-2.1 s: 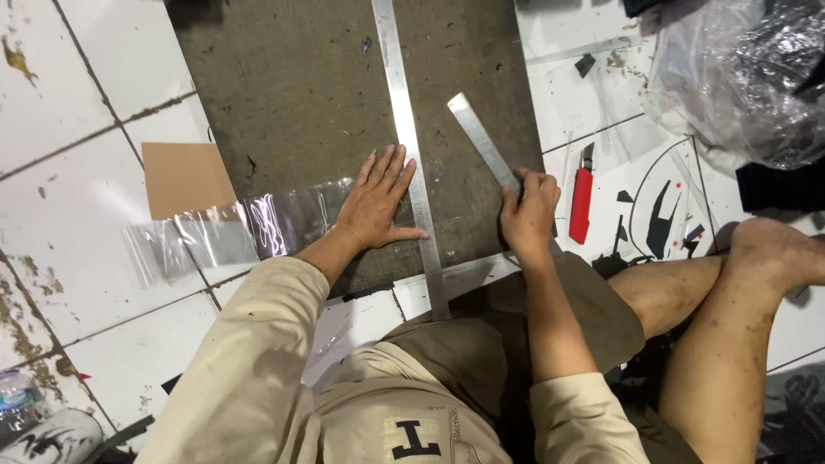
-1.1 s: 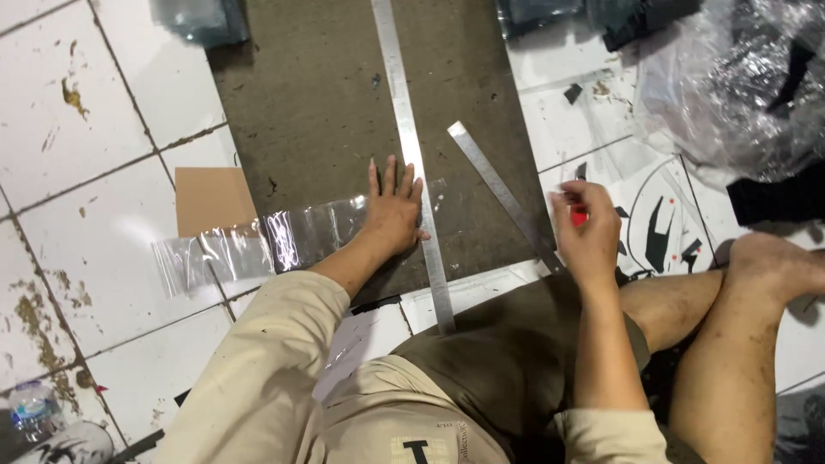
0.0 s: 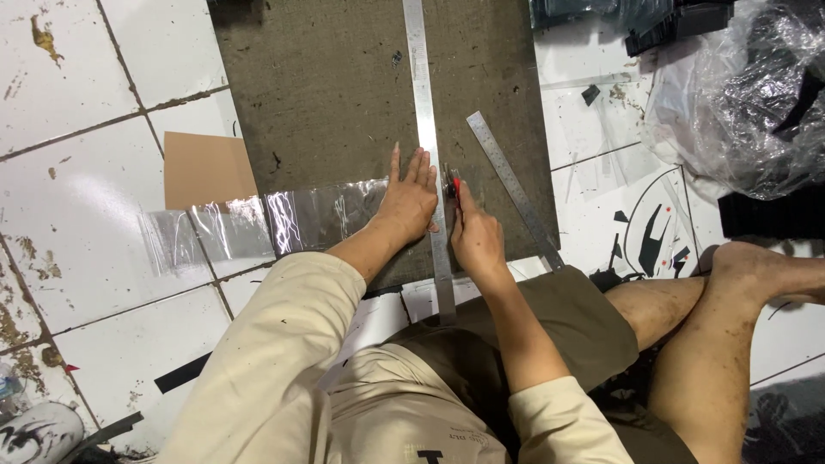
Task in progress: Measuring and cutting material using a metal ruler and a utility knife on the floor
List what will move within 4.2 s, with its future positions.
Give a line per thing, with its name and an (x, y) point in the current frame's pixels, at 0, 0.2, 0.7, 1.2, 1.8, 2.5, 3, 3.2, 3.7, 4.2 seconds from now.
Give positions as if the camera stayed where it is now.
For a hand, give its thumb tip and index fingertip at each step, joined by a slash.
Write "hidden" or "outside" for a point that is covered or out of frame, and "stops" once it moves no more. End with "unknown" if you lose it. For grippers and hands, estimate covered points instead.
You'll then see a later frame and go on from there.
red utility knife: (458, 200) (453, 197) (465, 265) (461, 184) (463, 265) (454, 194) (463, 266) (472, 251) (456, 189) (464, 263)
right hand: (459, 215)/(458, 184) (459, 217)/(454, 185) (472, 294)/(469, 249) (463, 204)/(460, 172) (468, 294)/(465, 251) (460, 220)/(455, 183) (465, 294)/(464, 252) (476, 274)/(473, 239) (457, 213)/(454, 181) (468, 286)/(464, 250)

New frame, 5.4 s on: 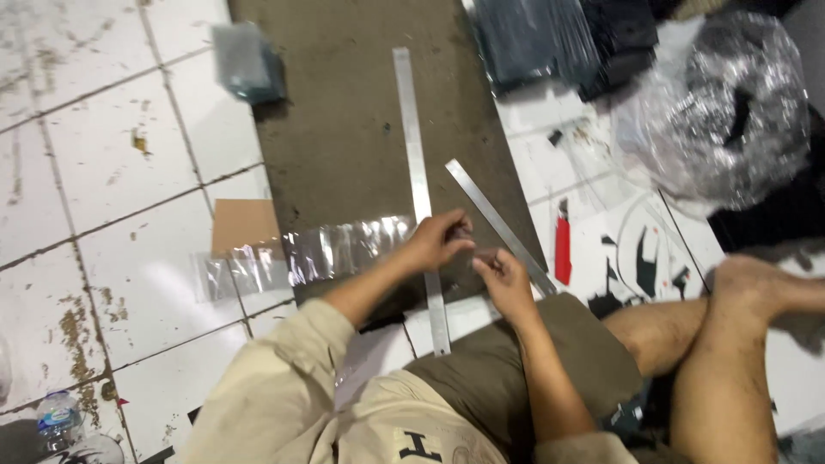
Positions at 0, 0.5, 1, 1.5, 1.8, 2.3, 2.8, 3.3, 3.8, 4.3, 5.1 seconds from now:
long steel ruler: (420, 197) (420, 197) (420, 197) (420, 197) (422, 206) (424, 213) (413, 217) stops
short steel ruler: (500, 227) (500, 227) (500, 227) (500, 227) (500, 227) (500, 227) (486, 239) (504, 235) (531, 270) (523, 266) (524, 263)
long clear plastic strip: (309, 255) (309, 255) (309, 255) (299, 260) (304, 269) (345, 263) (339, 266) (335, 272) stops
small clear plastic piece: (472, 241) (242, 48) (258, 47) hidden hidden hidden hidden hidden hidden hidden hidden
left hand: (467, 246)/(463, 229) (266, 83)/(268, 90) (285, 75)/(230, 42) (381, 278)/(379, 216) (389, 284)/(386, 234) (426, 281)/(424, 236) (431, 295)/(436, 237) (431, 298)/(435, 240) (430, 301)/(428, 228) (430, 301)/(423, 225) (430, 300)/(421, 224)
right hand: (470, 265)/(479, 256) (428, 284)/(454, 238) (427, 294)/(455, 243) (419, 291)/(445, 239) (433, 323)/(455, 279) (437, 331)/(449, 291) (482, 264)/(492, 246) (510, 257)/(518, 245) (511, 263)/(528, 271) (502, 259)/(520, 264) (500, 259)/(520, 265)

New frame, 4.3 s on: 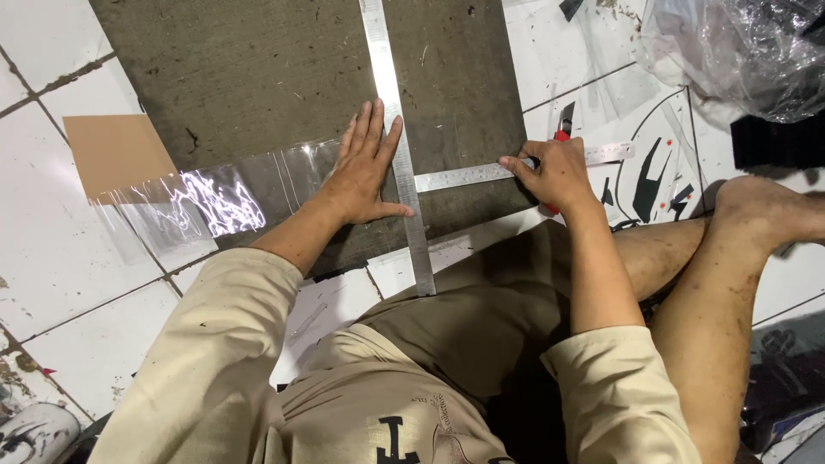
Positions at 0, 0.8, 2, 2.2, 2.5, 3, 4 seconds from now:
short steel ruler: (525, 168) (526, 164) (522, 123) (517, 120) (517, 120) (517, 121) (440, 143)
right hand: (503, 162)/(523, 167) (499, 162)/(521, 168) (501, 119)/(522, 126) (499, 116)/(520, 122) (497, 115)/(518, 123) (497, 115)/(518, 122) (528, 163)/(552, 147)

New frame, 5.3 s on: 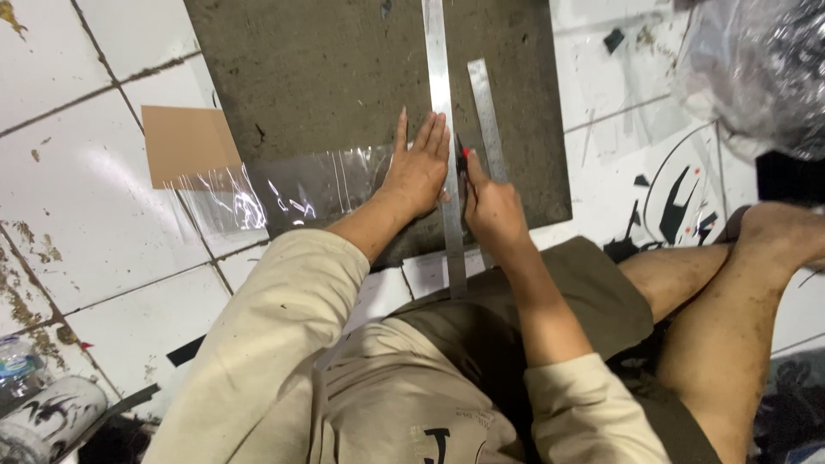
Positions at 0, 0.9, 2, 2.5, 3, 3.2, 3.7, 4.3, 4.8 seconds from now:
short steel ruler: (494, 155) (494, 155) (494, 155) (494, 155) (494, 155) (494, 155) (494, 155) (506, 179) (566, 177)
red utility knife: (467, 169) (475, 168) (470, 165) (473, 210) (497, 217) (478, 169) (473, 233) (539, 228) (560, 223)
left hand: (446, 201)/(445, 130) (445, 203)/(442, 134) (442, 201)/(440, 131) (448, 197)/(446, 128) (448, 202)/(447, 133) (448, 203)/(447, 134) (449, 198)/(446, 129) (468, 191)/(469, 145) (485, 173)/(484, 153)
right hand: (472, 189)/(468, 152) (479, 184)/(477, 150) (473, 184)/(471, 149) (474, 236)/(474, 192) (491, 234)/(494, 192) (477, 190)/(478, 151) (475, 262)/(477, 214) (503, 245)/(540, 214) (536, 226)/(556, 211)

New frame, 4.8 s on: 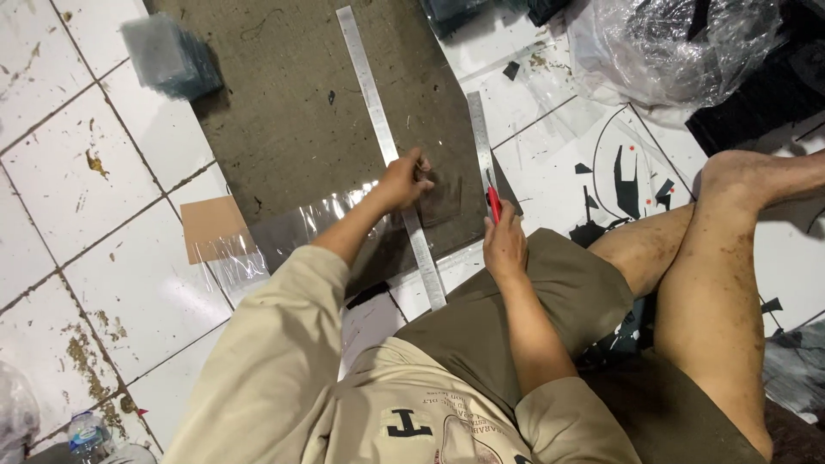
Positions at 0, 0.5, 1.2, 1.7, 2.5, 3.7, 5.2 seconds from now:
long steel ruler: (389, 155) (389, 155) (389, 155) (389, 155) (389, 155) (394, 163) (416, 157)
red utility knife: (495, 208) (527, 184) (548, 177) stops
long clear plastic strip: (303, 236) (303, 236) (303, 236) (303, 236) (305, 229) (339, 220) (362, 208)
small clear plastic piece: (432, 178) (381, 190) (313, 174) (158, 16) hidden hidden hidden
left hand: (431, 187)/(425, 171) (390, 165)/(386, 159) (343, 174)/(336, 163) (154, 13)/(95, 7) (361, 237)/(349, 177) (400, 211)/(387, 171) (263, 232)/(245, 217)
right hand: (487, 220)/(500, 203) (518, 199)/(534, 181) (419, 203)/(421, 190) (413, 237)/(444, 191) (403, 251)/(430, 191) (415, 275)/(426, 234) (422, 222)/(427, 197)

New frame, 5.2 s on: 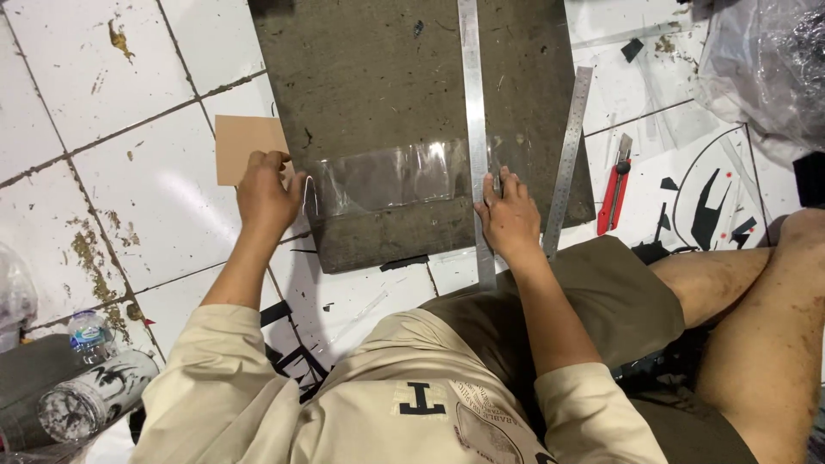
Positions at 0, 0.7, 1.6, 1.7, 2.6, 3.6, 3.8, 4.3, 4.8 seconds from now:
long steel ruler: (476, 126) (476, 126) (476, 126) (482, 133) (518, 114) outside stops
long clear plastic strip: (410, 175) (412, 178) (422, 179) (422, 179) (403, 230) outside outside outside outside
left hand: (304, 180)/(288, 160) (409, 179)/(395, 146) (455, 182)/(444, 135) (460, 183)/(447, 135) (451, 213)/(448, 193) (534, 419)/(548, 418) (524, 360)/(548, 351) (588, 443)/(617, 431) (578, 391)/(629, 412)
right hand: (476, 207)/(486, 182) (480, 211)/(491, 182) (487, 212)/(498, 181) (486, 216)/(500, 184) (529, 232)/(557, 197) outside outside outside outside

